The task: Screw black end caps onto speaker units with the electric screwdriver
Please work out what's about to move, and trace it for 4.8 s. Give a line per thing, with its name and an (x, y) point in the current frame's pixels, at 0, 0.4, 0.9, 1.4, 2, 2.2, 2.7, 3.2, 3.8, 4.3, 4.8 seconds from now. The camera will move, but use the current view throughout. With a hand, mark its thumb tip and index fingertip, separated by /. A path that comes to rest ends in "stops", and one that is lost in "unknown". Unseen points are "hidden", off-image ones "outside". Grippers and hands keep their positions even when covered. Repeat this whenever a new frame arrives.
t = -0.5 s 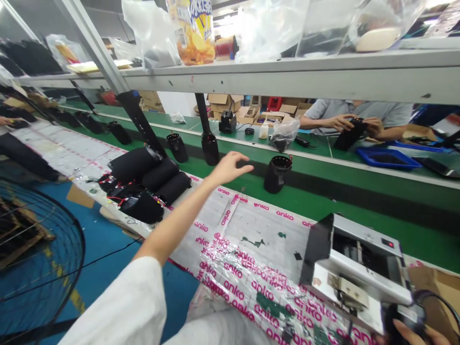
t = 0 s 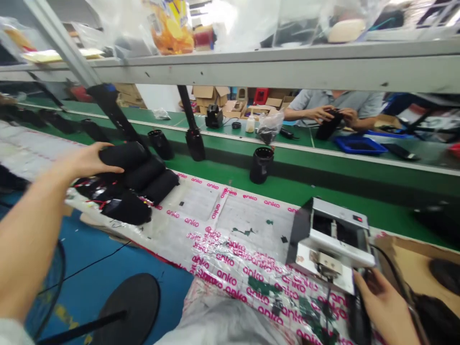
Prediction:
black electric screwdriver: (362, 307) (370, 296) stops
black cylindrical speaker unit: (163, 195) (216, 229) (304, 286) (282, 267) (283, 256) (284, 260) (283, 257) (282, 256) (288, 259) stops
black end cap with strap: hidden hidden (457, 326) outside (295, 297) (298, 301) (335, 297) (327, 284) (323, 284) (327, 270) (317, 262)
right hand: (349, 268)/(357, 268) (395, 297)/(404, 283) (443, 316)/(457, 310) outside (313, 307)/(317, 292) (293, 320)/(294, 287) (356, 325)/(324, 266) (361, 305)/(313, 256) (353, 292)/(304, 249) (347, 279)/(314, 237) (316, 257)/(301, 229)

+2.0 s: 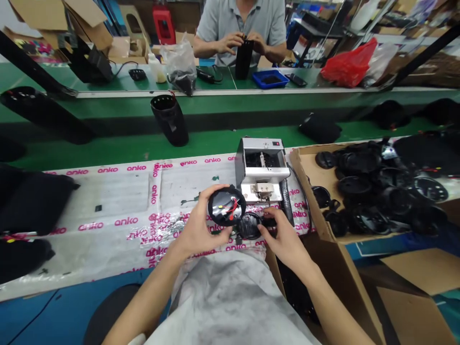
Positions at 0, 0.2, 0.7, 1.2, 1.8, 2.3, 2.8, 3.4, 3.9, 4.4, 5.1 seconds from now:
black cylindrical speaker unit: (226, 207) (228, 209) (226, 208) (225, 208) (227, 208) (227, 206) (226, 207) (226, 210) (227, 213) (226, 212) (224, 216)
black end cap with strap: (249, 226) (252, 227) (270, 213) (263, 209) (261, 209) (259, 200) (250, 197) (250, 202) (250, 200) (248, 200) (238, 213)
left hand: (232, 226)/(225, 186) (242, 230)/(220, 181) (242, 219)/(219, 187) (239, 223)/(219, 188) (237, 200)/(237, 201) (238, 200)/(239, 200) (232, 202)/(233, 201) (228, 203)/(232, 208) (235, 202)/(235, 205) (238, 204)/(234, 205) (227, 213)/(233, 215)
right hand: (261, 226)/(262, 213) (251, 241)/(247, 220) (283, 226)/(260, 195) (285, 211)/(249, 192) (279, 203)/(244, 190) (271, 200)/(246, 176) (247, 194)/(234, 175) (251, 203)/(236, 180) (245, 204)/(234, 179) (246, 206)/(232, 183) (232, 251)/(228, 188)

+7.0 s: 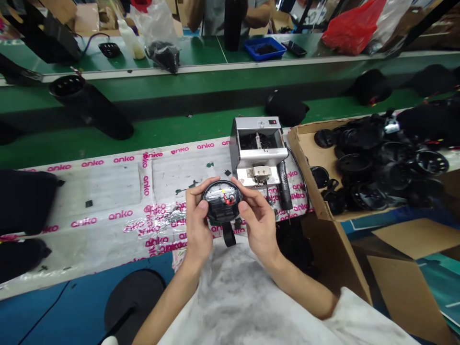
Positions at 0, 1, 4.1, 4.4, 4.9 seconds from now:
left hand: (207, 199)/(211, 186) (210, 181)/(215, 183) (220, 179)/(237, 194) (228, 217)/(216, 181) (243, 218)/(209, 185)

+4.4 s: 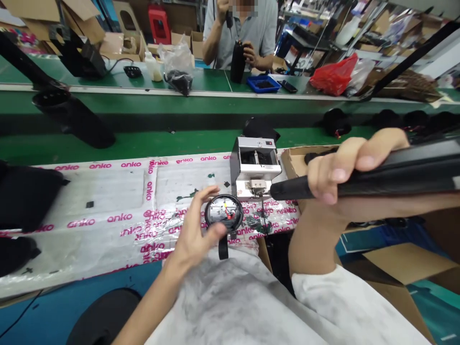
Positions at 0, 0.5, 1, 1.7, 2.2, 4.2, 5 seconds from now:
black electric screwdriver: (374, 174) (311, 170) (324, 158) (290, 135) hidden (323, 228) (331, 182)
left hand: (230, 220)/(220, 188) (241, 224)/(213, 191) (243, 227)/(213, 192) (242, 231)/(212, 195) (240, 231)/(212, 194) (242, 225)/(211, 195) (216, 228)/(216, 215)

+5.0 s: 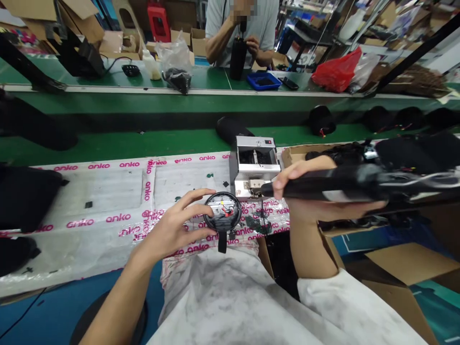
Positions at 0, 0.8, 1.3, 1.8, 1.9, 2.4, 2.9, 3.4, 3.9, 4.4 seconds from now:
black electric screwdriver: (331, 184) hidden hidden (279, 255) (281, 248) (395, 178) (286, 211) (278, 201) (275, 203) (275, 203)
black cylindrical speaker unit: (221, 213) (224, 212) (222, 213) (213, 213) (211, 212) (187, 184) (126, 119) (113, 119) stops
black end cap with strap: (222, 211) (224, 211) (221, 210) (211, 211) (210, 210) (180, 178) (110, 103) (94, 100) stops
black cylindrical speaker unit: (234, 130) (234, 130) (234, 130) (234, 130) (234, 130) (234, 130) (234, 130) (220, 128) (215, 136) (195, 197)
black end cap with strap: hidden hidden hidden (310, 194) (310, 194) (310, 194) (310, 194) (310, 194) (311, 193) (324, 180)
left hand: (213, 230)/(213, 217) (221, 231)/(215, 220) (219, 229)/(217, 219) (216, 225)/(219, 219) (216, 225)/(218, 220) (185, 199)/(172, 187) (130, 112)/(112, 112) (216, 150)/(232, 132) (208, 152)/(183, 119) (208, 210)/(175, 185)

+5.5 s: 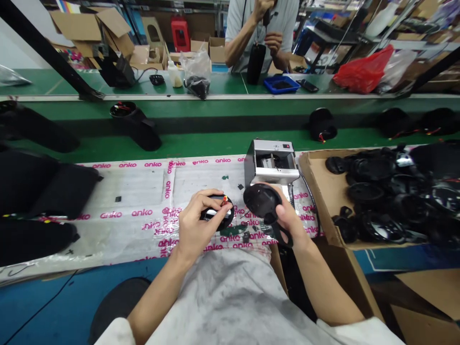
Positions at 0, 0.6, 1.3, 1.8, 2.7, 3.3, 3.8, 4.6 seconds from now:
black end cap with strap: (262, 200) (245, 190) (243, 191) (243, 196) (215, 210) (217, 212) (216, 215) (225, 208)
left hand: (228, 206)/(220, 208) (228, 204)/(230, 204) (228, 204)/(231, 204) (228, 204)/(230, 204) (199, 200)/(216, 194) (200, 204)/(215, 196) (197, 218)/(207, 197) (212, 217)/(210, 201)
right hand: (272, 206)/(256, 187) (248, 202)/(236, 171) (248, 203)/(238, 175) (248, 211)/(240, 179) (231, 210)/(230, 188) (235, 208)/(231, 198) (232, 211)/(232, 202) (242, 205)/(238, 199)

